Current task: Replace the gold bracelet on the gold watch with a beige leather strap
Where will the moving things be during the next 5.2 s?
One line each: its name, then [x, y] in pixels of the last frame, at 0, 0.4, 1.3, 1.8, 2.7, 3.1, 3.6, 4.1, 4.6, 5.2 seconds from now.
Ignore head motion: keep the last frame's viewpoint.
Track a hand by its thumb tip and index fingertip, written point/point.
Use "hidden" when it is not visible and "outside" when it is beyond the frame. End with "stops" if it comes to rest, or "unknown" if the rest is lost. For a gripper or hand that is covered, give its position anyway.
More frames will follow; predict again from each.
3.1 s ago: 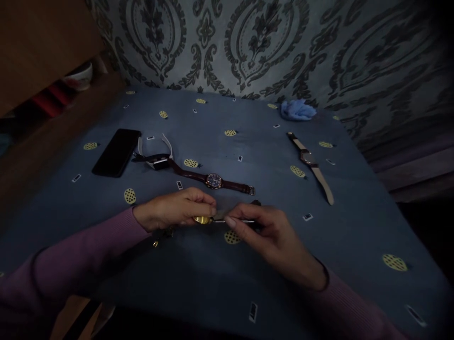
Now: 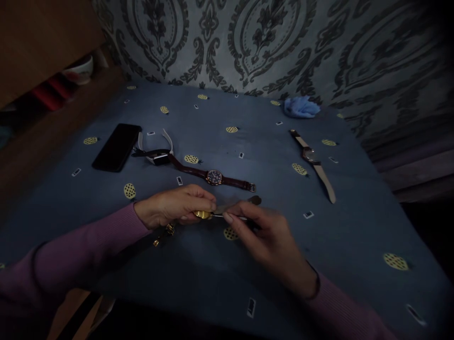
gold watch: [203, 215] [203, 216] [206, 219] [207, 222] [208, 223] [208, 223] [208, 224] stops
beige leather strap piece: [234, 205] [236, 204] [240, 200] [242, 199] [243, 199] [244, 199] [244, 199] stops
left hand: [218, 208]/[205, 214] [217, 209]/[205, 214] [224, 211]/[205, 216] [224, 213]/[207, 220] [225, 213]/[208, 221] [224, 213]/[208, 222] [224, 212]/[209, 222] [226, 215]/[207, 223] [230, 212]/[210, 227] [232, 211]/[217, 230]
right hand: [225, 213]/[227, 227] [227, 214]/[226, 225] [228, 215]/[229, 225] [230, 214]/[232, 228] [231, 214]/[231, 226] [232, 217]/[231, 228] [234, 217]/[232, 232] [234, 219]/[233, 232] [236, 220]/[233, 235] [236, 222]/[231, 231]

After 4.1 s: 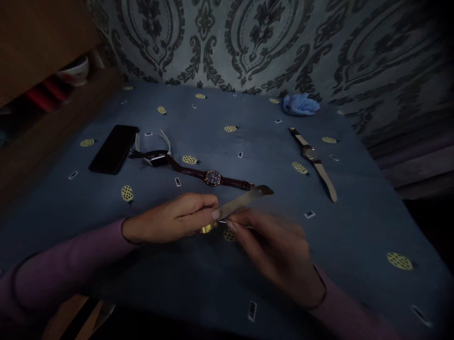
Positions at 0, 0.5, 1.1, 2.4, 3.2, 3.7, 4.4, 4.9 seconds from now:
gold watch: [206, 229] [206, 230] [204, 230] [196, 212] [189, 216] [175, 189] [166, 174] [169, 173]
beige leather strap piece: [243, 200] [243, 200] [245, 202] [200, 191] [200, 191] [200, 191] [200, 188] [211, 190]
thin metal spring bar tool: [228, 223] [228, 224] [229, 225] [242, 198] [229, 205] [243, 176] hidden hidden
left hand: [224, 216]/[205, 225] [228, 214]/[208, 229] [230, 213]/[215, 232] [211, 195]/[217, 219] [194, 223]/[190, 230] [180, 192]/[176, 199] [171, 176]/[170, 181] [178, 192]/[175, 193]
right hand: [232, 221]/[231, 234] [234, 222]/[231, 237] [234, 224]/[229, 234] [244, 192]/[247, 210] [227, 209]/[222, 209] [229, 177]/[226, 187] [204, 197]/[210, 203] [203, 201]/[201, 192]

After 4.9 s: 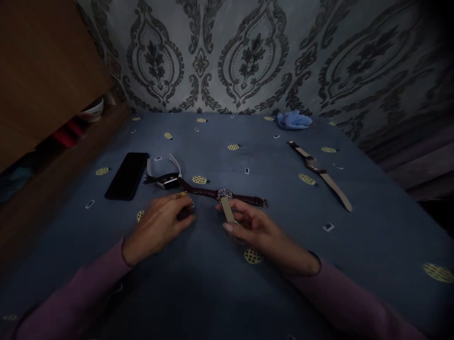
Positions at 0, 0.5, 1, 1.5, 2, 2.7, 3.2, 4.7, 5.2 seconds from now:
gold watch: [182, 195] [189, 197] [183, 194] [192, 198] [188, 197] [190, 197] hidden hidden hidden
beige leather strap piece: [228, 212] [236, 217] [232, 219] [231, 218] [231, 217] [234, 220] [210, 213] [202, 210] [202, 208]
left hand: [193, 214]/[190, 216] [189, 212]/[191, 214] [189, 211]/[190, 217] [189, 211]/[193, 215] [191, 212]/[191, 216] [193, 215]/[193, 220] [181, 211]/[187, 216] [192, 218]/[185, 216] [193, 217]/[186, 216]
right hand: [221, 222]/[217, 214] [226, 215]/[222, 227] [224, 217]/[222, 219] [225, 219]/[224, 222] [227, 216]/[224, 222] [228, 219]/[227, 225] [206, 217]/[218, 224] [200, 215]/[215, 220] [204, 212]/[216, 218]

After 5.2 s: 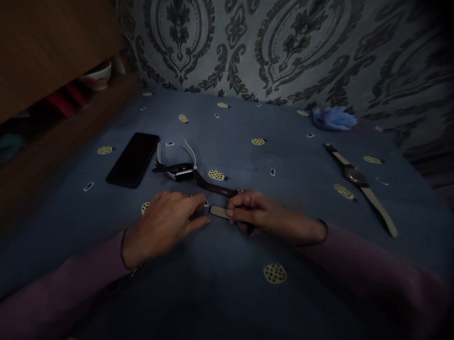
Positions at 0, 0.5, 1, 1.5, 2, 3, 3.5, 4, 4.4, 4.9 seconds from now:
left hand: [205, 218]/[196, 215] [208, 216]/[195, 215] [208, 217]/[195, 216] [206, 214]/[196, 218] [205, 215]/[196, 218] [187, 206]/[201, 194] [195, 238]/[212, 219] [196, 237]/[211, 219] [196, 238]/[211, 218] [190, 238]/[211, 219]
right hand: [221, 216]/[235, 224] [221, 214]/[236, 222] [224, 216]/[240, 224] [222, 222]/[241, 234] [223, 221]/[237, 233] [225, 221]/[237, 232] [224, 221]/[235, 231] [220, 220]/[237, 232] [218, 222]/[239, 233] [219, 225]/[243, 236]

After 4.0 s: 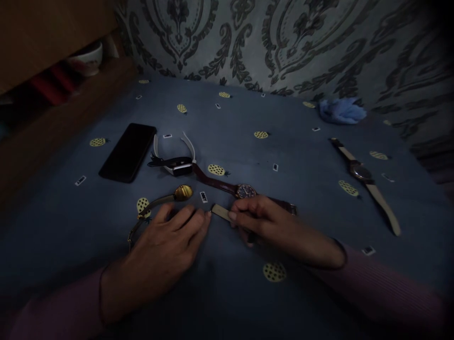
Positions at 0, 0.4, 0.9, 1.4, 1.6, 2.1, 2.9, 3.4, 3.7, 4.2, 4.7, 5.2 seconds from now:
gold watch: [183, 192] [183, 192] [183, 192] [183, 192] [183, 192] [183, 192] [186, 192] [213, 228] [215, 234] [214, 240] [212, 243] [211, 245]
beige leather strap piece: [223, 213] [223, 214] [222, 217] [222, 219] [223, 220] [224, 220] [241, 215] [251, 233] [249, 240] [243, 243] [241, 247] [240, 249]
left hand: [194, 235]/[210, 216] [194, 236]/[210, 215] [188, 236]/[210, 216] [195, 222]/[204, 226] [199, 222]/[204, 226] [200, 222]/[200, 224] [190, 193]/[182, 198] [217, 234]/[211, 241] [218, 236]/[209, 247] [220, 244]/[210, 255] [216, 246]/[206, 259] [216, 248]/[206, 262]
right hand: [220, 217]/[237, 230] [217, 220]/[239, 231] [218, 222]/[243, 234] [221, 226]/[239, 236] [224, 227]/[237, 237] [222, 224]/[236, 235] [243, 214]/[249, 231] [254, 233]/[260, 253] [252, 238]/[258, 260] [248, 244]/[253, 266] [242, 245]/[251, 270] [243, 248]/[252, 272]

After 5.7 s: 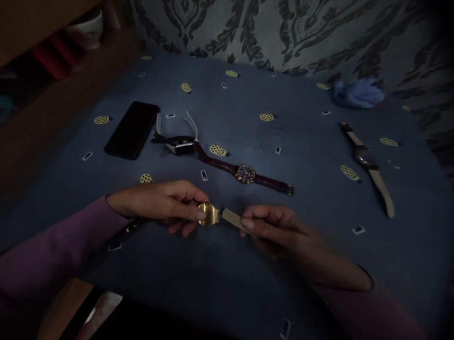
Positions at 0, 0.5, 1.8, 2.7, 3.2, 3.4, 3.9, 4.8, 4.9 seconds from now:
gold watch: [208, 214] [209, 215] [208, 217] [207, 218] [207, 218] [207, 219] [207, 219] [215, 230] [215, 231]
beige leather strap piece: [235, 220] [233, 222] [233, 223] [231, 224] [232, 225] [232, 225] [231, 226] [236, 243] [237, 245]
left hand: [214, 216]/[203, 228] [214, 218]/[204, 229] [213, 222]/[203, 232] [213, 223]/[199, 230] [215, 223]/[200, 231] [215, 222]/[199, 231] [217, 220]/[199, 230] [222, 229]/[210, 232] [222, 229]/[212, 232]
right hand: [236, 218]/[245, 239] [236, 219]/[243, 239] [235, 221]/[243, 240] [234, 223]/[245, 241] [233, 223]/[245, 242] [233, 224]/[245, 242] [232, 223]/[246, 243] [236, 249]/[255, 269] [235, 249]/[254, 269]

